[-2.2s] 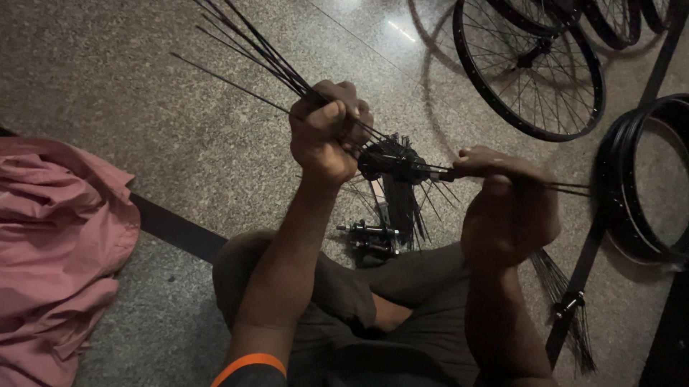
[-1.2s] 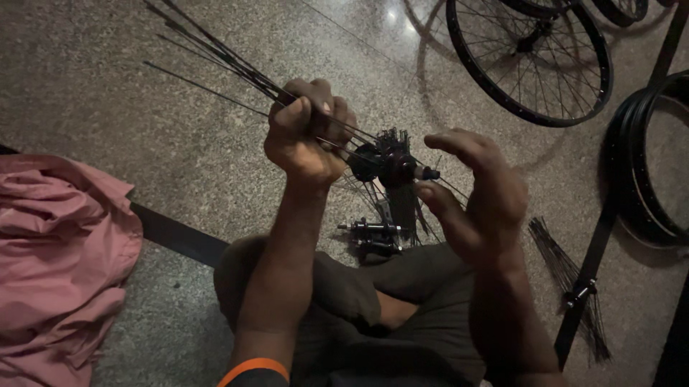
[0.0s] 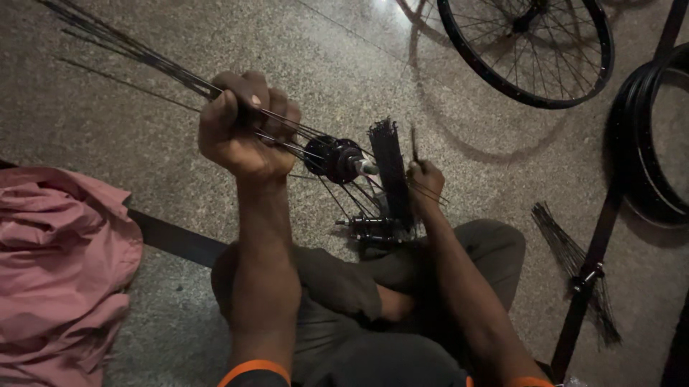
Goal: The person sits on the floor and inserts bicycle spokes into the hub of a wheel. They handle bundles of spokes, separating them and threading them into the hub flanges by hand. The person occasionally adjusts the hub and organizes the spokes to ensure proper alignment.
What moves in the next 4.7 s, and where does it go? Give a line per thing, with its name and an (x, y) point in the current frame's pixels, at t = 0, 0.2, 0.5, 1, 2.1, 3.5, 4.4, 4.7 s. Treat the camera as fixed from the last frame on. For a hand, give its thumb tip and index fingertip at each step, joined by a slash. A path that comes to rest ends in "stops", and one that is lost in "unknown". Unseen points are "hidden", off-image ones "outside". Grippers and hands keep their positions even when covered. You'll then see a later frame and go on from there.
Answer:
black wheel hub with threaded spokes: (334, 159) (338, 162) (339, 164) (342, 175) (355, 177) (355, 187) (354, 194) (356, 196)
handful of black spokes: (416, 163) (448, 141) (544, 173) (539, 160) (507, 226) (541, 248) (513, 233) (509, 242)
left hand: (219, 96)/(245, 105) (228, 98)/(253, 109) (231, 96)/(258, 108) (258, 102)/(278, 111) (273, 107)/(295, 118) (299, 74)/(317, 103) (291, 76)/(314, 107) (287, 79)/(312, 111)
right hand: (412, 159)/(412, 161) (445, 136)/(438, 138) (523, 179)/(517, 175) (527, 167)/(509, 157) (468, 209)/(460, 184) (474, 218)/(458, 210) (425, 206)/(421, 200) (425, 209)/(417, 209)

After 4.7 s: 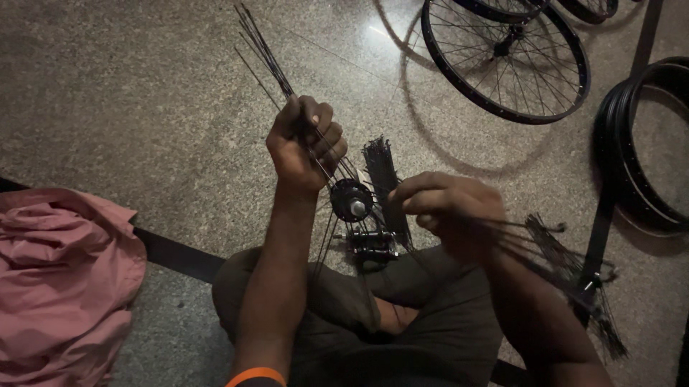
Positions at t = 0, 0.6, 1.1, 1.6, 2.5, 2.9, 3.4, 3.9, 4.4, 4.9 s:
black wheel hub with threaded spokes: (351, 200) (357, 192) (373, 177) (379, 172) (377, 170) (376, 171) (378, 172) stops
handful of black spokes: (490, 229) (462, 201) (555, 209) (528, 221) (530, 186) (533, 167) (526, 161) (526, 149) (523, 145) (524, 139)
left hand: (286, 96)/(309, 123) (288, 102)/(314, 124) (280, 109)/(309, 128) (282, 110)/(309, 127) (278, 111)/(305, 127) (278, 112)/(305, 128) (279, 111)/(306, 129) stops
right hand: (413, 204)/(405, 205) (418, 199)/(413, 195) (558, 210)/(534, 193) (485, 204)/(470, 194) (504, 177)/(477, 172) (505, 159)/(477, 159) (497, 155)/(470, 156) (494, 147)/(471, 149) (489, 149)/(468, 149) (487, 141)/(468, 143)

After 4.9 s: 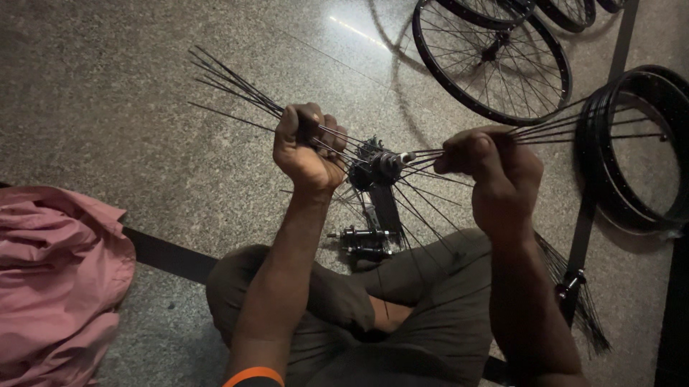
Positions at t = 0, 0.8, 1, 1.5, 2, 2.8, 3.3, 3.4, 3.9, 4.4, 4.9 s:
black wheel hub with threaded spokes: (379, 169) (375, 167) (377, 167) (381, 170) (384, 163) (382, 162) (386, 173) (387, 173) (392, 178) (387, 173) (389, 172)
handful of black spokes: (517, 137) (486, 174) (564, 163) (502, 156) (542, 175) (516, 183) (490, 176) (509, 179) (528, 178) (477, 164) (479, 164)
left hand: (282, 107)/(309, 124) (278, 106)/(303, 123) (279, 108)/(305, 124) (285, 109)/(309, 123) (279, 117)/(305, 129) (281, 119)/(308, 130) (287, 120)/(312, 133) (289, 120)/(316, 133) (295, 119)/(322, 134) (299, 114)/(323, 129) (302, 108)/(329, 126)
right hand: (482, 139)/(463, 141) (443, 169)/(442, 169) (515, 160)/(503, 162) (432, 171)/(430, 167) (563, 183)/(530, 167) (495, 183)/(473, 170) (441, 175)/(445, 168) (473, 175)/(469, 165) (485, 182)/(468, 161) (452, 155)/(452, 145) (456, 161)/(461, 147)

